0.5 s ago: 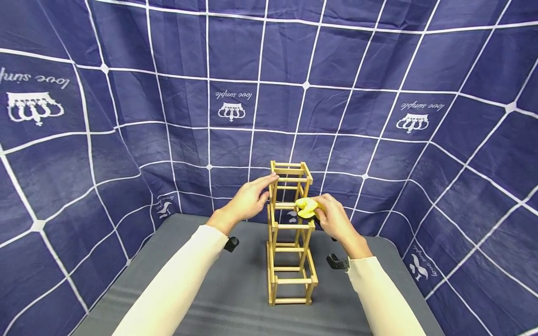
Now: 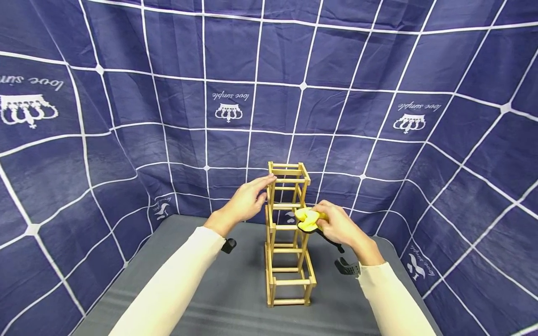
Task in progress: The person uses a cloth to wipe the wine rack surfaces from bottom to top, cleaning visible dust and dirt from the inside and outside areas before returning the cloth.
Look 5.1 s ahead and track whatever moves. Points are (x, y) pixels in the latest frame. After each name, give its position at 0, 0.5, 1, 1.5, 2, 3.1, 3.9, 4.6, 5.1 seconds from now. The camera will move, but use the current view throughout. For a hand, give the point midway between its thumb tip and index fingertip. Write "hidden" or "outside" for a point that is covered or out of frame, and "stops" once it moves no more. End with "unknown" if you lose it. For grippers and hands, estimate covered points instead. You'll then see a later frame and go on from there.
yellow and gray cloth: (310, 220) (295, 215) (271, 211) (274, 212) (289, 202) (285, 202) (285, 204) (293, 183) (283, 183)
right hand: (311, 219) (295, 213) (269, 208) (271, 211) (289, 196) (283, 194) (284, 195) (293, 179) (280, 181)

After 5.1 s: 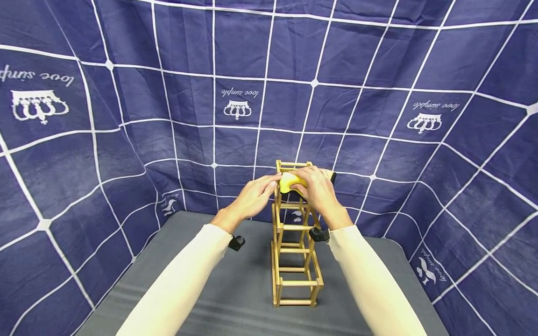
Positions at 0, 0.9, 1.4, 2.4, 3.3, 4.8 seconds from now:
yellow and gray cloth: (292, 183) (330, 192) (315, 201) (318, 204) (347, 231) (347, 266)
left hand: (276, 180) (277, 180) (277, 180) (278, 183) (275, 253) (247, 255)
right hand: (289, 181) (335, 182) (315, 190) (317, 193) (350, 217) (349, 255)

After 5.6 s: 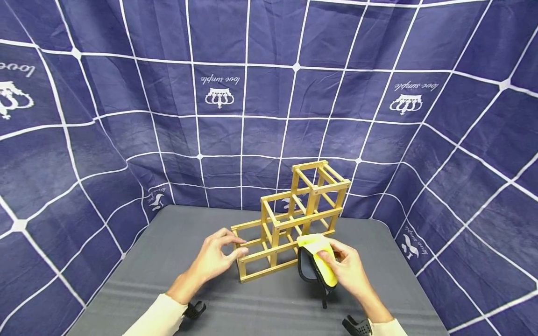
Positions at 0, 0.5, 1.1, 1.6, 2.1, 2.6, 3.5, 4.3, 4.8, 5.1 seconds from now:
yellow and gray cloth: (317, 260) (293, 271) (251, 282) (247, 284) (255, 280) (294, 279) (277, 280) (251, 281) (248, 272) (247, 273)
wooden wine rack: (296, 224) (297, 222) (302, 225) (302, 224) (307, 229) stops
right hand: (316, 249) (287, 265) (246, 281) (242, 290) (256, 285) (295, 284) (277, 283) (246, 281) (246, 275) (246, 275)

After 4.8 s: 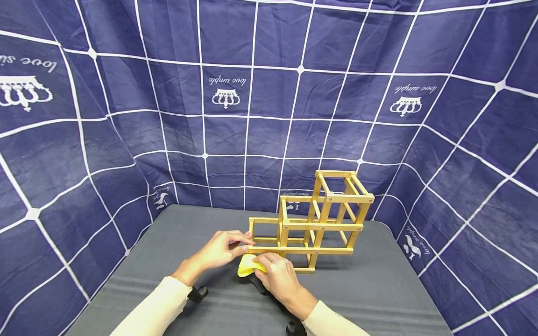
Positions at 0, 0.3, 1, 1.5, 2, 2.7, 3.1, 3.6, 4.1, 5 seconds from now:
yellow and gray cloth: (251, 268) (251, 269) (284, 265) (281, 274) (285, 269) (318, 265) (313, 270) (316, 265) (308, 265) (253, 262)
right hand: (250, 271) (250, 271) (283, 270) (281, 275) (285, 270) (318, 269) (312, 273) (316, 267) (308, 269) (253, 262)

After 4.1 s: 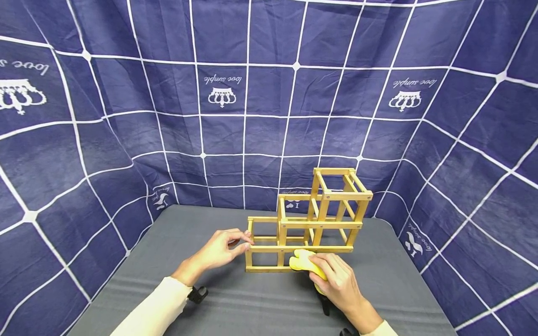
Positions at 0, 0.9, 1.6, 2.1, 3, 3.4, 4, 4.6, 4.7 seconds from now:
yellow and gray cloth: (306, 264) (251, 261) (307, 261) (352, 260) (329, 256) (292, 242) (289, 245) (282, 251) (282, 252)
right hand: (306, 268) (251, 262) (308, 261) (355, 260) (332, 258) (292, 250) (283, 252) (282, 260) (281, 257)

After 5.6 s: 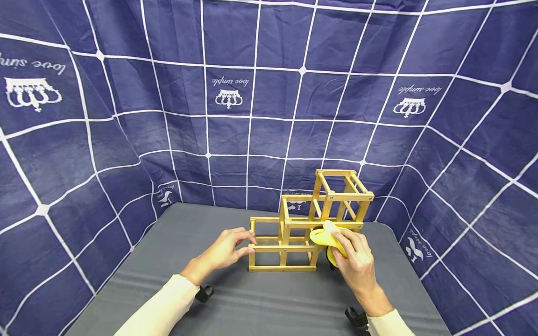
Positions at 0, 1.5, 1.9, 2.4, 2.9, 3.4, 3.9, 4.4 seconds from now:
yellow and gray cloth: (328, 240) (334, 246) (366, 239) (355, 248) (359, 245) (358, 246) (338, 242) (299, 242)
right hand: (332, 242) (340, 248) (365, 245) (356, 252) (361, 246) (367, 242) (345, 235) (303, 234)

